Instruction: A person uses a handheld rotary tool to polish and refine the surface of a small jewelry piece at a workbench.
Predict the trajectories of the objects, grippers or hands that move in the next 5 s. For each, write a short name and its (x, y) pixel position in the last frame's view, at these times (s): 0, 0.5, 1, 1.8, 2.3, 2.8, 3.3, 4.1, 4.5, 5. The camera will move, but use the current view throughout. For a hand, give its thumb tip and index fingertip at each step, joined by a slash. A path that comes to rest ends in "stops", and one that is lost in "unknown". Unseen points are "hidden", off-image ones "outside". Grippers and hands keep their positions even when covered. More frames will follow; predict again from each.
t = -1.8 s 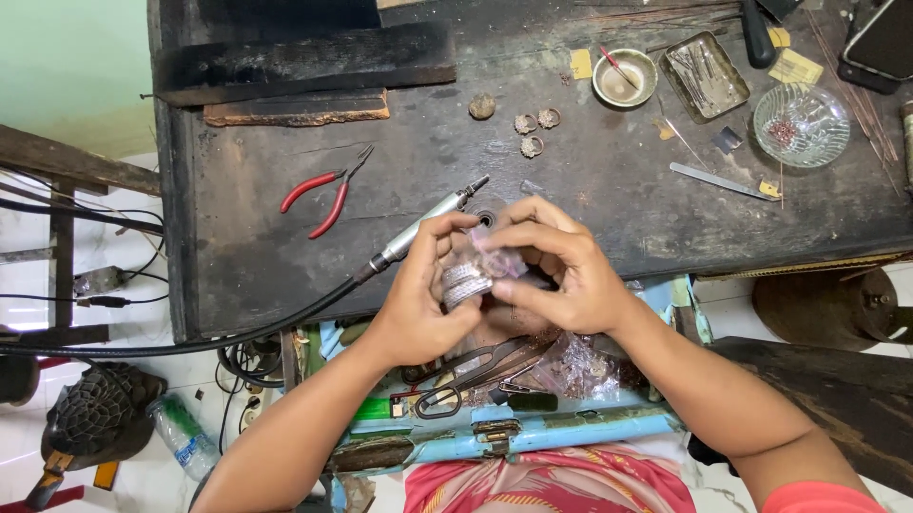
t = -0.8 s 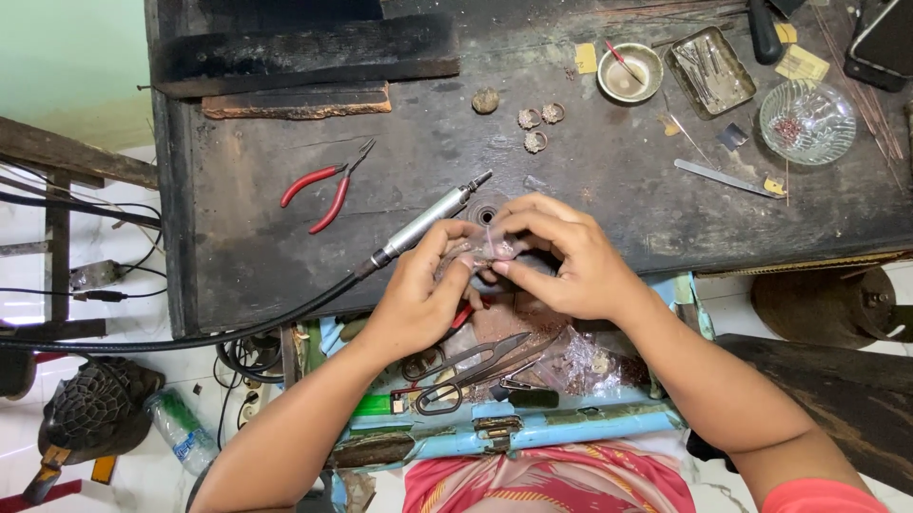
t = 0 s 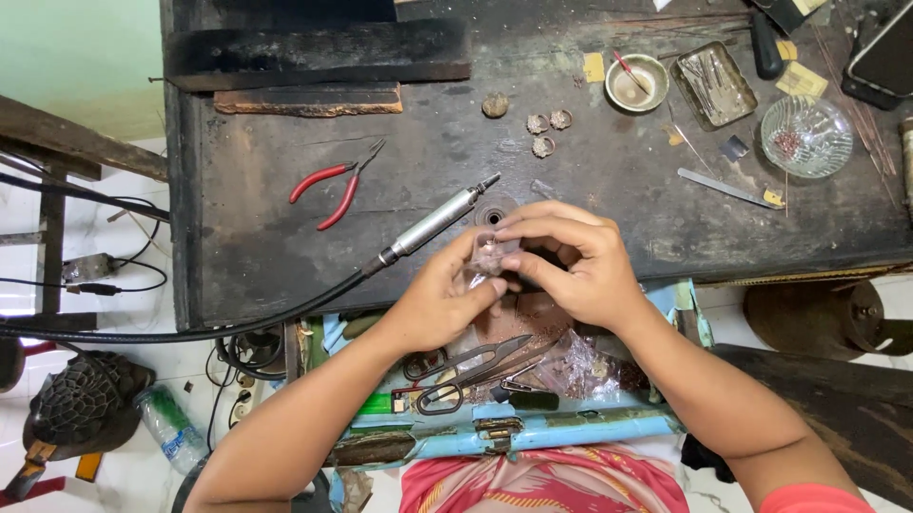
small clear plastic zip bag: (486, 258) (482, 270) (501, 243) (558, 357) (556, 346) stops
silver rotary tool handpiece: (435, 222) (435, 222) (435, 222) (444, 215) (463, 225) (440, 246) (448, 252) (461, 241) (473, 247) (477, 258)
left hand: (498, 286)/(515, 243) (510, 294)/(492, 241) (515, 293)/(502, 224) (451, 229)/(442, 197) (459, 244)/(464, 203) (456, 258)/(476, 222) (467, 270)/(487, 241) (472, 261)/(496, 235) (488, 273)/(510, 245) (498, 281)/(516, 248)
right hand: (500, 259)/(500, 239) (503, 265)/(500, 265) (524, 229)/(522, 235) (573, 342)/(563, 347) (524, 228)/(531, 179) (500, 218)/(505, 178) (512, 227)/(526, 189) (522, 223)/(530, 193) (534, 227)/(539, 207) (538, 236)/(545, 220)

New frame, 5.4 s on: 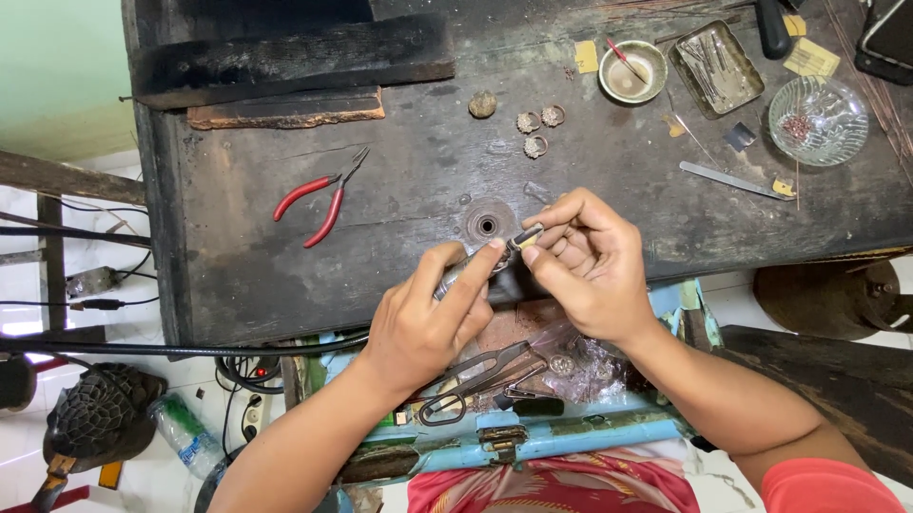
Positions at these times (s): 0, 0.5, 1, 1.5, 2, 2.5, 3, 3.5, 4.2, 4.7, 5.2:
silver rotary tool handpiece: (465, 274) (475, 277) (469, 297) (460, 297) (460, 297) (459, 293) (459, 299) (458, 294) (455, 292) (453, 292) (458, 310)
dark sandpaper piece: hidden hidden hidden hidden (511, 269) (510, 265) (510, 269) (507, 259) (496, 259) (493, 256) (503, 273)
left hand: (477, 286)/(497, 250) (476, 292)/(496, 250) (459, 301)/(498, 279) (487, 301)/(507, 266) (481, 296)/(512, 269) (481, 300)/(494, 271) (478, 299)/(501, 280) (486, 300)/(498, 273) (480, 296)/(499, 285) (477, 299)/(490, 280) (472, 322)/(492, 302)
right hand: (529, 247)/(535, 226) (516, 254)/(509, 240) (506, 274)/(507, 269) (499, 272)/(500, 264) (502, 275)/(501, 270) (499, 271)/(502, 269) (501, 280)/(486, 237) (502, 272)/(507, 195) (496, 274)/(503, 201) (499, 274)/(509, 205) (512, 290)/(494, 213)

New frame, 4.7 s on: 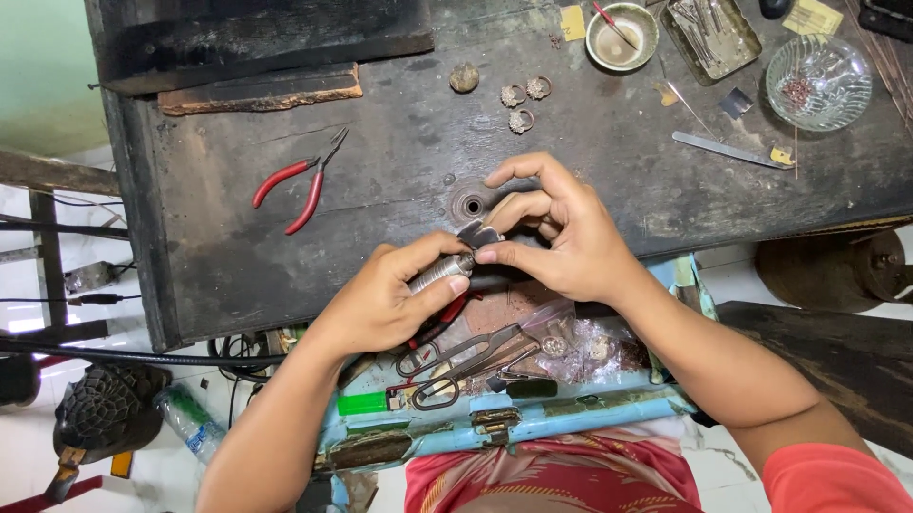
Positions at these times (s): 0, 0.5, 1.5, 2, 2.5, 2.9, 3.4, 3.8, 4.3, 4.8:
silver rotary tool handpiece: (437, 274) (444, 292) (436, 306) (442, 307) (443, 309) (445, 308) (442, 303) (441, 301) stops
dark sandpaper piece: (478, 235) (488, 253) (486, 279) (489, 274) (495, 274) (496, 272) (493, 270) (499, 266) (492, 262) (577, 142)
left hand: (462, 280)/(475, 260) (457, 304)/(478, 283) (453, 317)/(471, 301) (457, 322)/(479, 304) (455, 321)/(479, 303) (458, 322)/(485, 296) (457, 320)/(479, 299) (455, 313)/(472, 300) (452, 306)/(472, 299) (448, 308)/(471, 301)
right hand: (485, 254)/(492, 181) (498, 270)/(478, 191) (492, 294)/(458, 242) (491, 285)/(460, 250) (491, 295)/(470, 252) (497, 290)/(477, 250) (500, 281)/(483, 245) (499, 278)/(499, 240) (506, 268)/(502, 222) (576, 147)/(590, 130)

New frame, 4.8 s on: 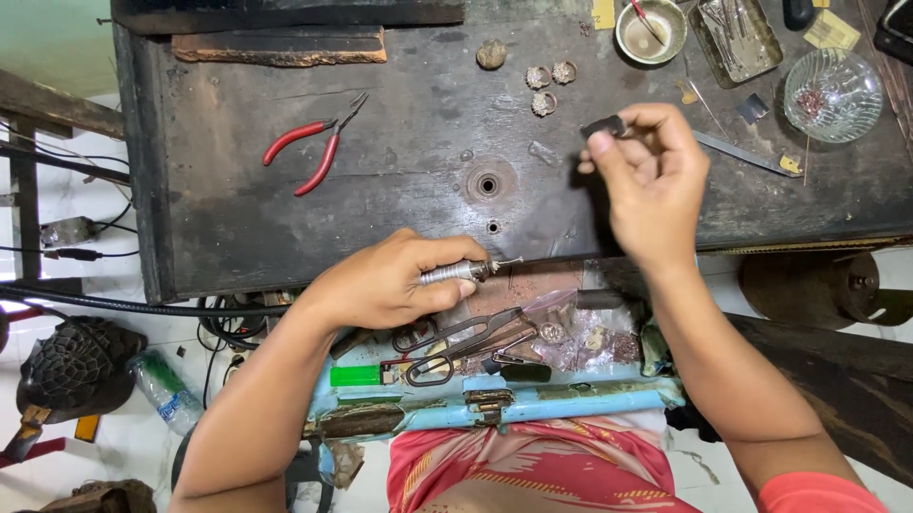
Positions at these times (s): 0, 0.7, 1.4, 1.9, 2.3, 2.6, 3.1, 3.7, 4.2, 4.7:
silver rotary tool handpiece: (447, 272) (430, 212) (440, 205) (461, 219) (463, 226) stops
dark sandpaper piece: (602, 128) (701, 101) stops
ornate metal ring: (564, 73) (564, 73) (540, 153) (542, 172) (531, 180) stops
left hand: (460, 282)/(482, 278) (446, 220)/(451, 208) (452, 222)/(448, 196) (470, 233)/(464, 215) (474, 243)/(462, 218) stops
right hand: (600, 133)/(615, 118) (566, 92)/(556, 41) (542, 167)/(555, 122) (542, 186)/(555, 160) (531, 196)/(543, 181) (527, 199)/(540, 189) (524, 198)/(539, 190) (526, 197)/(541, 196) (524, 199)/(539, 198) (528, 198)/(543, 188)

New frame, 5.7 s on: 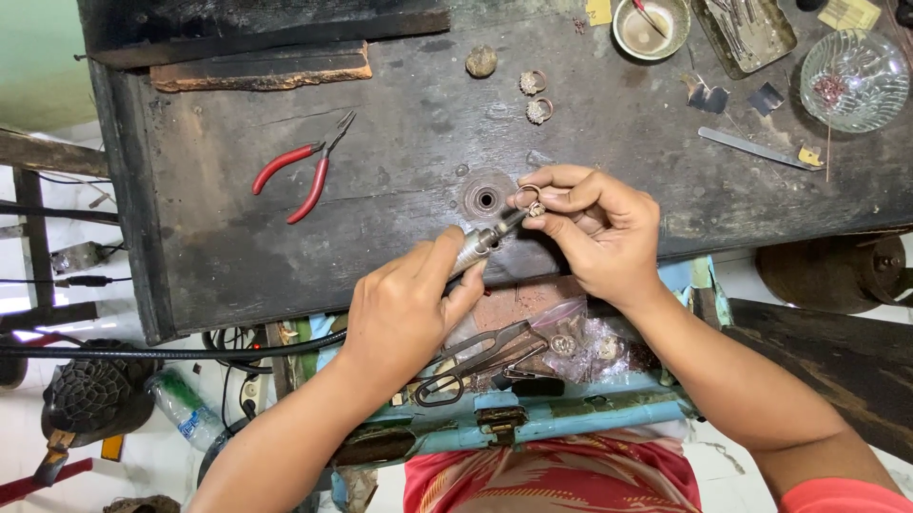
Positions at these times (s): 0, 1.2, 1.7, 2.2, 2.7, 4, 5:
right hand: (527, 214)/(544, 211) (529, 213)/(543, 210) (530, 211)/(541, 210) (525, 213)/(537, 207) (525, 213)/(537, 205) (529, 210)/(537, 207) (528, 219)/(537, 192)

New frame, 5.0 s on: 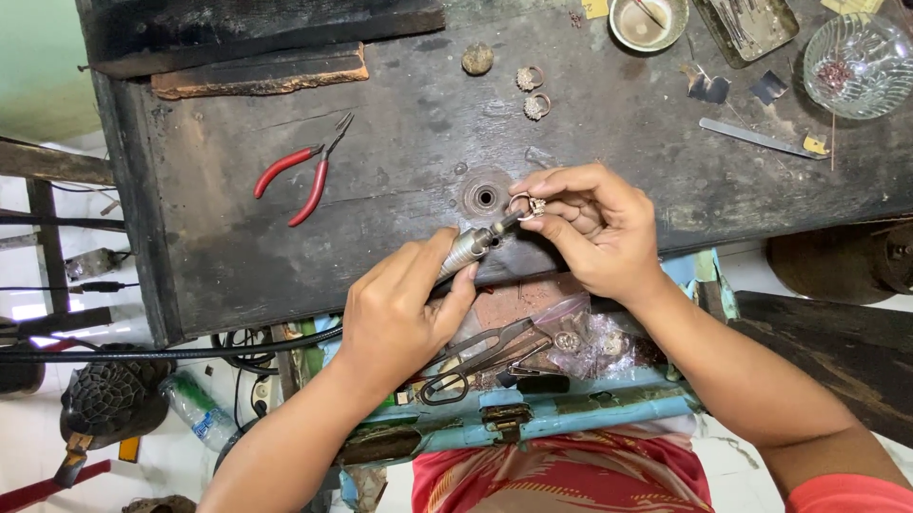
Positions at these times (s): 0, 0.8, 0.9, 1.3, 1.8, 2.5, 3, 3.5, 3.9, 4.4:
left hand: (468, 267)/(458, 236) (470, 271)/(457, 245) (465, 268)/(453, 242) (466, 270)/(451, 245) stops

